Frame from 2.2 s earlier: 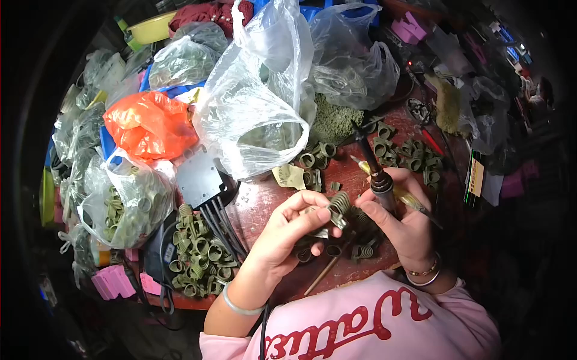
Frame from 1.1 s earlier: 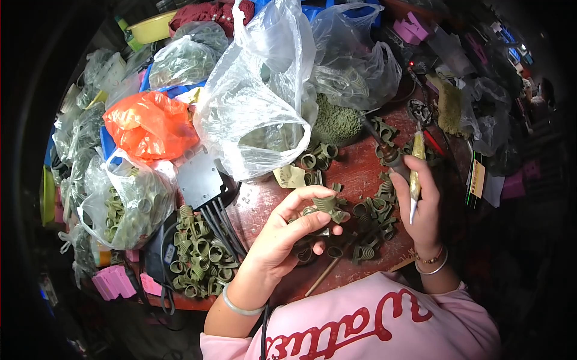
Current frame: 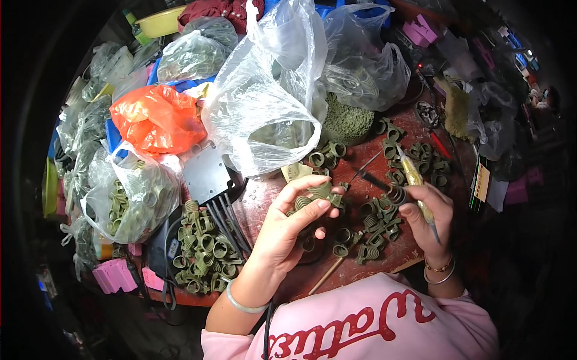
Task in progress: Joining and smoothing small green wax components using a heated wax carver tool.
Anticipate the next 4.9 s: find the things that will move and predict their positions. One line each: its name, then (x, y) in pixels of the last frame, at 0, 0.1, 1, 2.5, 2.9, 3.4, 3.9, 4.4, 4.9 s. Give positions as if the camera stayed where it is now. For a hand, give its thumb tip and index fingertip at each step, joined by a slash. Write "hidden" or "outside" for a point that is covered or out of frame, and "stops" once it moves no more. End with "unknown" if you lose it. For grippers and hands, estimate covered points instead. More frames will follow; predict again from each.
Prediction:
black heated wax carver pen: (391, 192) (385, 200) (383, 202) (360, 179) (374, 175) (380, 183) (386, 184) (460, 215) (437, 231)
yellow double-ended carving tool: (417, 187) (414, 192) (412, 196) (387, 185) (398, 183) (398, 187) (404, 186) (412, 195) (398, 206)
green wax ribbed ring piece: (325, 193) (326, 193) hidden (352, 219) (353, 211) (352, 201) (347, 205) (339, 199) (339, 199)
bunch of green wax rings: (302, 211) (303, 210) hidden (316, 222) (314, 222) (312, 216) (310, 221) stops
right hand: (397, 206)/(405, 192) (392, 212)/(402, 196) (389, 215)/(400, 199) (365, 216)/(365, 183) (368, 206)/(376, 182) (362, 216)/(376, 189) (363, 216)/(382, 188) (407, 214)/(398, 188) (382, 215)/(385, 201)

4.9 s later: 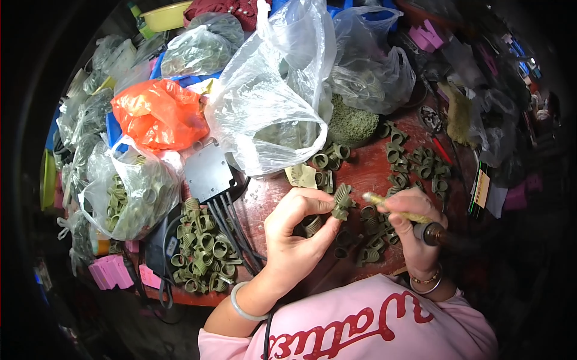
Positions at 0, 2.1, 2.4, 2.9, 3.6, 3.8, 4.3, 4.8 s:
black heated wax carver pen: (438, 236) (452, 208) (454, 211) (416, 183) (407, 188) (406, 168) (387, 204) (383, 205)
yellow double-ended carving tool: (401, 211) (416, 195) (417, 198) (422, 190) (423, 192) (432, 187) (419, 204) (415, 206)
bunch of green wax rings: (309, 226) (190, 247) hidden hidden hidden hidden hidden hidden
left hand: (334, 219)/(326, 211) (199, 245)/(190, 234) (200, 250)/(183, 227) (304, 219)/(301, 199) (315, 196)/(324, 191) (315, 194)/(324, 185) (320, 201)/(324, 190) (322, 204)/(325, 193)
right hand: (385, 219)/(388, 205) (416, 201)/(414, 185) (417, 202)/(415, 186) (399, 187)/(401, 177) (392, 196)/(400, 180) (410, 188)/(421, 174) (392, 218)/(404, 201) (388, 219)/(401, 203)

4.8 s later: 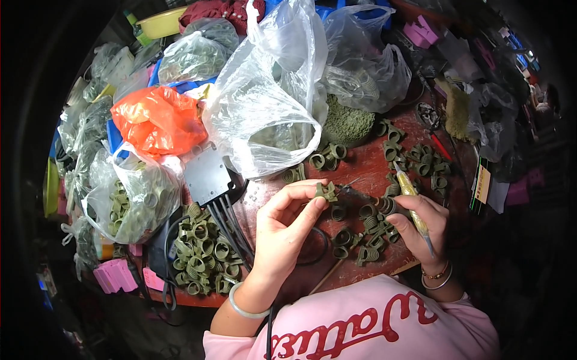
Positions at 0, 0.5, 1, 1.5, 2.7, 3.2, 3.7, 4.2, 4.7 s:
black heated wax carver pen: (380, 203) (395, 194) (360, 196) (362, 202) (374, 207) (374, 209) (391, 185) (352, 189) (392, 197)
yellow double-ended carving tool: (413, 203) (420, 199) (395, 194) (388, 196) (399, 189) (400, 189) (410, 187) (382, 192) (416, 198)
green wax ribbed ring piece: (326, 192) (333, 193) (342, 203) (345, 208) (346, 208) (343, 208) (339, 204) (302, 220) hidden
green wax ribbed ring piece: hidden hidden hidden hidden hidden hidden hidden (340, 207) (354, 215)
left hand: (318, 204)/(322, 193) (323, 206)/(323, 196) (332, 212)/(330, 203) (338, 222)/(338, 209) (342, 228)/(342, 213) (342, 226)/(345, 208) (321, 203)/(331, 199) (326, 206)/(321, 211) (338, 215)/(345, 214)
right hand: (386, 217)/(398, 200) (393, 213)/(403, 200) (362, 210)/(372, 190) (365, 219)/(366, 193) (366, 219)/(380, 199) (371, 217)/(378, 198) (379, 197)/(388, 184) (359, 208)/(367, 192) (372, 215)/(390, 204)

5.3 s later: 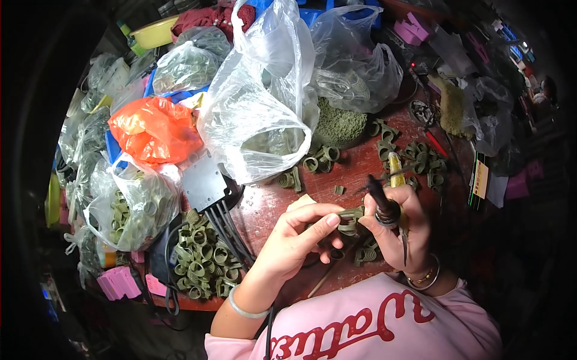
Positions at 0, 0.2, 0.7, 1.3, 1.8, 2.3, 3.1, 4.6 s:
black heated wax carver pen: (386, 209) (420, 183) (381, 187) (364, 206) (402, 189) (382, 190) (397, 142) (373, 190)
yellow double-ended carving tool: (399, 198) (411, 185) (399, 193) (393, 200) (415, 203) (398, 197) (421, 155) (396, 194)
green wax ribbed ring piece: hidden hidden hidden (317, 232) (305, 222) (310, 221) (305, 231) (296, 235)
green wax ribbed ring piece: (350, 220) (344, 219) (348, 218) (339, 227) (330, 213) (344, 214) hidden (321, 215)
left hand: (334, 217)/(342, 214) (327, 214)/(344, 212) (327, 214)/(343, 209) (345, 240)/(348, 210) (331, 228)/(326, 197) (333, 223)/(332, 187) (320, 219)/(318, 228) (301, 208)/(329, 197)
right hand: (362, 218)/(379, 207) (375, 208)/(391, 194) (358, 218)/(376, 193) (353, 231)/(366, 204) (375, 208)/(388, 184) (353, 225)/(371, 191) (395, 159)/(409, 149) (353, 215)/(368, 200)

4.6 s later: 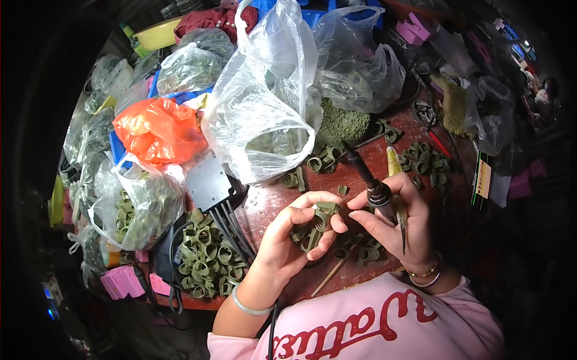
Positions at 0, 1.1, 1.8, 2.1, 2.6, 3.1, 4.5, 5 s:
black heated wax carver pen: (376, 190) (392, 157) (380, 202) (378, 206) (377, 206) (385, 197) (377, 178) (358, 176)
yellow double-ended carving tool: (398, 193) (423, 169) (422, 199) (421, 202) (418, 202) (422, 197) (406, 193) (396, 185)
green wax ribbed ring piece: (300, 234) (305, 236) (302, 234) (302, 234) (302, 234) (302, 234) (295, 220) (300, 225)
green wax ribbed ring piece: (325, 214) (329, 213) (324, 212) (324, 211) (324, 212) (325, 212) (332, 201) (340, 209)
right hand: (356, 214)/(371, 199) (400, 169)/(407, 161) (393, 211)/(401, 204) (391, 217)/(399, 208) (389, 217)/(398, 209) (398, 206)/(402, 203) (365, 211)/(379, 191) (360, 201)/(366, 182)

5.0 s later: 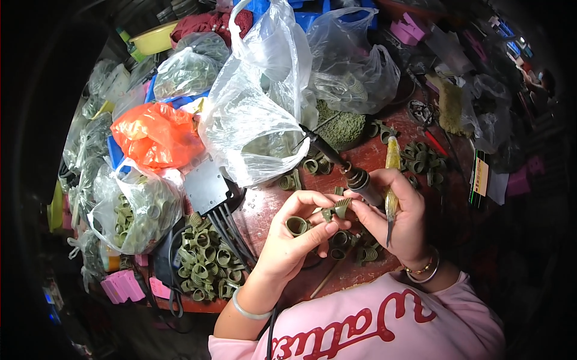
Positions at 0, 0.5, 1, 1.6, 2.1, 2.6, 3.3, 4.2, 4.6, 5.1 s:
black heated wax carver pen: (354, 176) (379, 188) (448, 229) (394, 162) (393, 200) (377, 210) (376, 209) (376, 209) (390, 200) (440, 225)
yellow double-ended carving tool: (392, 184) (407, 182) (404, 217) (418, 170) (417, 193) (410, 201) (410, 202) (409, 201) (408, 191) (397, 215)
green wax ribbed ring piece: (298, 226) (307, 236) (301, 236) (297, 232) (294, 230) (296, 232) (296, 231) (297, 231) (299, 232) (304, 235)
green wax ribbed ring piece: (337, 210) (347, 221) (340, 217) (333, 211) (328, 209) (330, 210) (329, 210) (330, 210) (332, 210) (338, 219)
left hand: (332, 227)/(326, 201) (344, 241)/(337, 228) (339, 235)/(328, 200) (334, 231)/(324, 188) (334, 228)/(318, 185) (331, 230)/(320, 188) (333, 230)/(319, 190) (335, 230)/(319, 190) (333, 230)/(323, 189) (340, 237)/(329, 200)
right hand: (357, 201)/(363, 182) (370, 200)/(383, 165) (400, 232)/(388, 208) (401, 174)/(407, 160) (395, 208)/(406, 193) (384, 223)/(396, 201) (383, 222)/(395, 201) (383, 221)/(395, 200) (389, 215)/(397, 195) (385, 224)/(386, 210)

